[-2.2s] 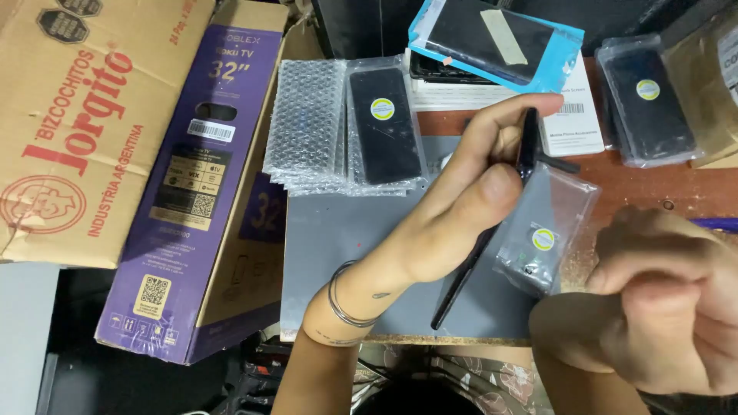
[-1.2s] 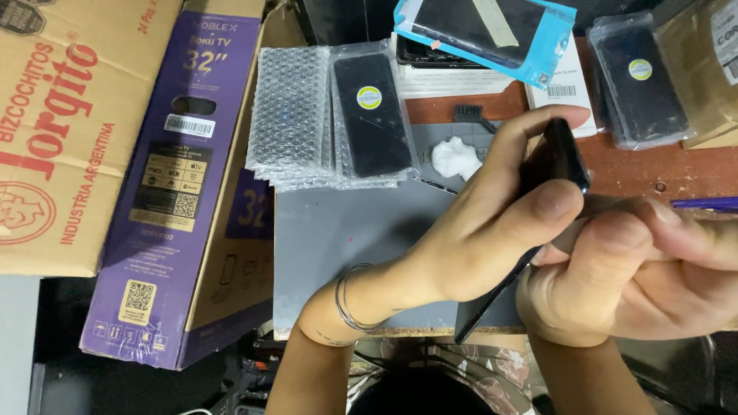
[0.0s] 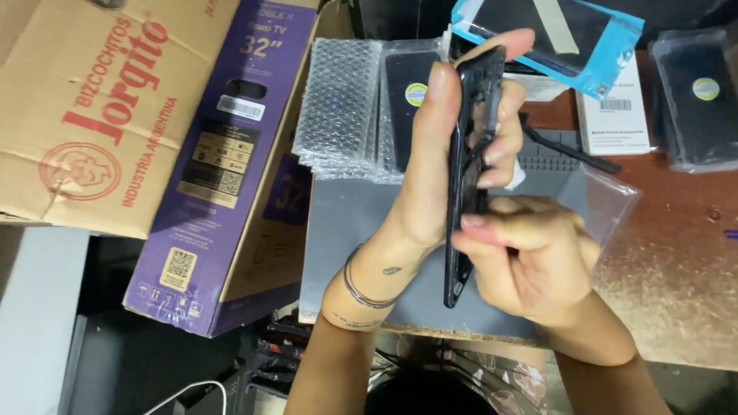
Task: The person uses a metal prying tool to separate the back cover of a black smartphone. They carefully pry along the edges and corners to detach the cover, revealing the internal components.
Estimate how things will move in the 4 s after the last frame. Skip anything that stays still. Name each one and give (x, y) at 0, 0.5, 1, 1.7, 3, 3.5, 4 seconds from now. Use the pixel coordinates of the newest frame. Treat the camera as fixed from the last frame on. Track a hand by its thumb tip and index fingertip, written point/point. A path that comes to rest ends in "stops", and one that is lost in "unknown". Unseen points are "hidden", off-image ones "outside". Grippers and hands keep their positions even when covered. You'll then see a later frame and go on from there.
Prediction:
black smartphone: (470, 173) (549, 208) (589, 208) (535, 185) (530, 178) (570, 189) (571, 195)
thin metal prying tool: (600, 221) (599, 229) (626, 219) (554, 218) (597, 232) (606, 236) (613, 216)
left hand: (450, 72)/(532, 40) (578, 140)/(641, 113) (612, 158)/(654, 107) (552, 99)/(609, 65) (507, 108)/(555, 51) (587, 148)/(622, 66) (579, 151)/(606, 68)
right hand: (470, 233)/(482, 220) (620, 213)/(637, 228) (613, 280)/(581, 222) (576, 238)/(557, 230) (598, 221)/(555, 251) (620, 218)/(596, 226) (621, 194)/(603, 186)

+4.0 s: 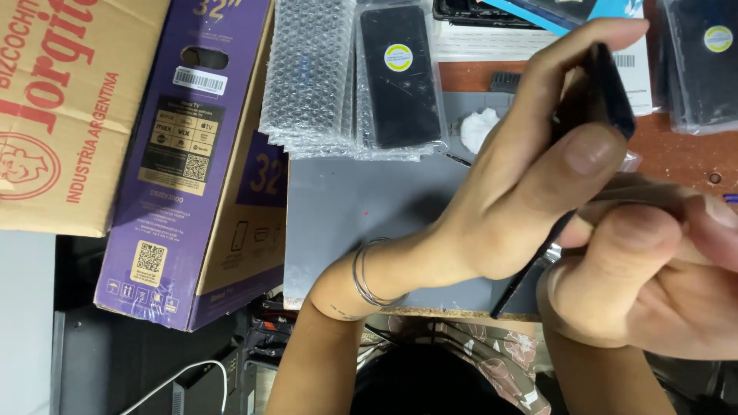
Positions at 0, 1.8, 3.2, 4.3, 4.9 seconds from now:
black smartphone: (577, 184) (574, 180) (583, 217) (572, 219) (610, 218)
thin metal prying tool: (623, 203) (596, 225) (597, 265) (582, 245) (622, 249)
left hand: (591, 135)/(624, 20) (579, 165)/(598, 18) (593, 172)/(670, 66) (587, 184)/(682, 74) (647, 196)/(706, 81)
right hand: (633, 177)/(612, 167) (655, 239)/(561, 229) (641, 257)/(555, 258) (623, 245)/(589, 257) (612, 247)/(596, 246)

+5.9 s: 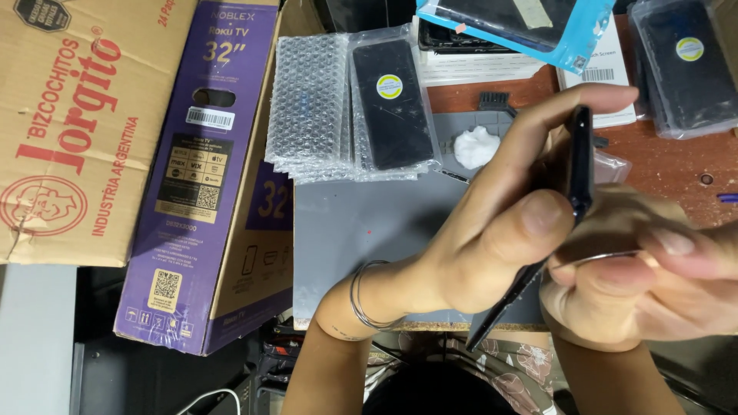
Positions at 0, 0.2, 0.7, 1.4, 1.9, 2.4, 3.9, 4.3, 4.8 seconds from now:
black smartphone: (553, 225) (553, 224) (536, 217) (511, 208) (518, 203) (523, 208) (585, 206) (625, 192) (638, 195)
thin metal prying tool: (600, 256) (591, 248) (572, 234) (506, 259) (547, 232) (566, 233) outside outside outside
left hand: (551, 203)/(618, 93) (554, 211)/(616, 92) (547, 184)/(610, 92) (538, 145)/(611, 90) (531, 137)/(595, 86) (535, 143)/(596, 79) (553, 196)/(558, 183) (568, 205)/(528, 204) (553, 211)/(566, 200)
right hand: (627, 248)/(572, 262) (583, 262)/(598, 264) (562, 252)/(554, 260) (514, 248)/(535, 251) (533, 236)/(551, 254) (585, 245)/(542, 242) outside/(737, 130) outside outside

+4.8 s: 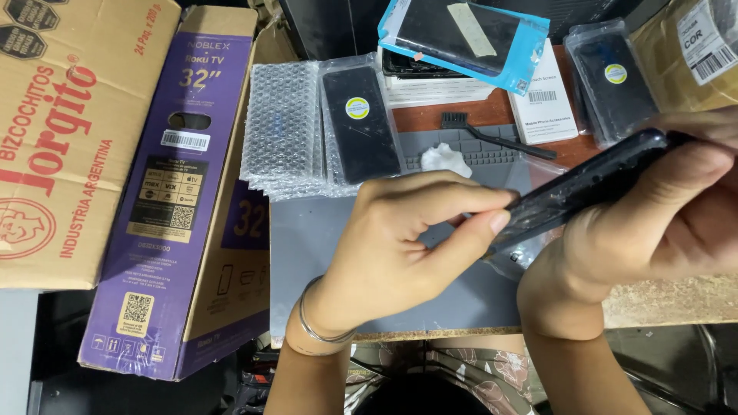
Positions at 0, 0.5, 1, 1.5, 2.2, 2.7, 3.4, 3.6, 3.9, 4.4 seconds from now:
black smartphone: (563, 196) (554, 187) (541, 169) (555, 169) (554, 178) (589, 182) (507, 203) (483, 179) (502, 194) (512, 192)
thin metal prying tool: (703, 141) (688, 135) (651, 125) (684, 97) (677, 139) (637, 167) (593, 197) (583, 205) (527, 216) (534, 224)
left hand: (497, 213)/(507, 204) (477, 189)/(488, 191) (467, 168)/(468, 187) (453, 176)/(462, 190) (479, 171)/(479, 190) (484, 213)/(473, 222) (514, 164)/(538, 107) (496, 138)/(509, 73) (519, 156)/(532, 84) (524, 157)/(530, 85)
right hand: (723, 146)/(649, 138) (695, 141)/(685, 123) (655, 121)/(634, 120) (696, 109)/(669, 97) (690, 151)/(686, 134) outside/(727, 110) (634, 132)/(630, 127) (571, 200)/(597, 191) (529, 221)/(564, 203) (533, 224)/(574, 206)

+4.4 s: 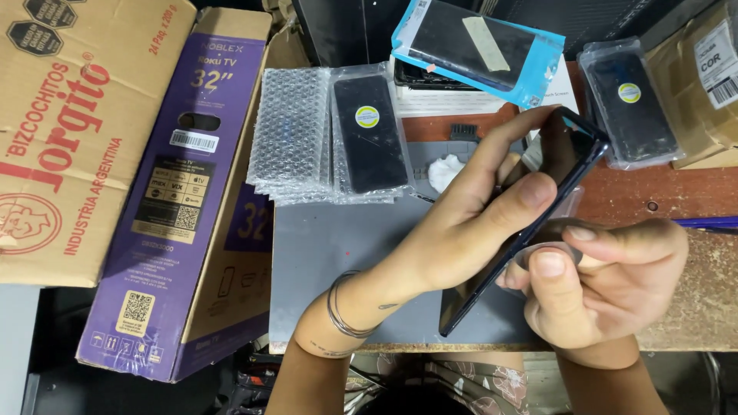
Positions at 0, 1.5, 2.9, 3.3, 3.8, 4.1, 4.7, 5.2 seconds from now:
black smartphone: (525, 219) (529, 215) (485, 180) (463, 169) (496, 184) (510, 190) (522, 198) (530, 203)
thin metal prying tool: (547, 254) (533, 266) (532, 259) (490, 239) (516, 249) (526, 249) (555, 252) (537, 255)
left hand: (540, 186)/(548, 110) (540, 187)/(546, 109) (489, 190)/(460, 70) (481, 165)/(436, 65) (493, 161)/(494, 80) (507, 172)/(511, 88) (523, 175)/(528, 98) (528, 169)/(537, 105)
right hand: (545, 253)/(589, 237) (555, 274)/(547, 261) (561, 273)/(536, 261) (518, 230)/(491, 232) (521, 256)/(525, 246) (542, 253)/(544, 246) (559, 246)/(594, 232) (538, 261)/(563, 226)

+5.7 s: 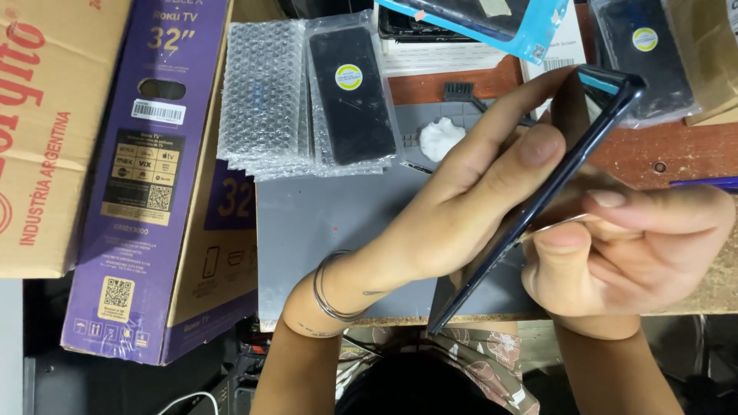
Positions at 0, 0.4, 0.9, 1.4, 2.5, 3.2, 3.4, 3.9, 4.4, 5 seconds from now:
black smartphone: (542, 190) (528, 193) (515, 191) (521, 192) (531, 191) (542, 166) (541, 163) (535, 153) (519, 150) (471, 139)
thin metal prying tool: (559, 222) (518, 251) (503, 254) (533, 212) (530, 241) (563, 243) (562, 244) (552, 246) (507, 252) (459, 278)
left hand: (546, 142)/(574, 74) (529, 133)/(561, 76) (524, 115)/(569, 78) (531, 121)/(577, 87) (535, 125)/(573, 75) (551, 153)/(539, 33) (550, 161)/(527, 27) (549, 163)/(506, 15) (519, 136)/(492, 19) (449, 115)/(427, 14)
right hand: (555, 219)/(614, 200) (515, 242)/(540, 252) (506, 258)/(535, 246) (524, 225)/(575, 221) (538, 248)/(561, 259) (583, 229)/(632, 237) (577, 220)/(574, 267) (564, 236)/(562, 301) (511, 260)/(539, 252) (464, 278)/(492, 279)

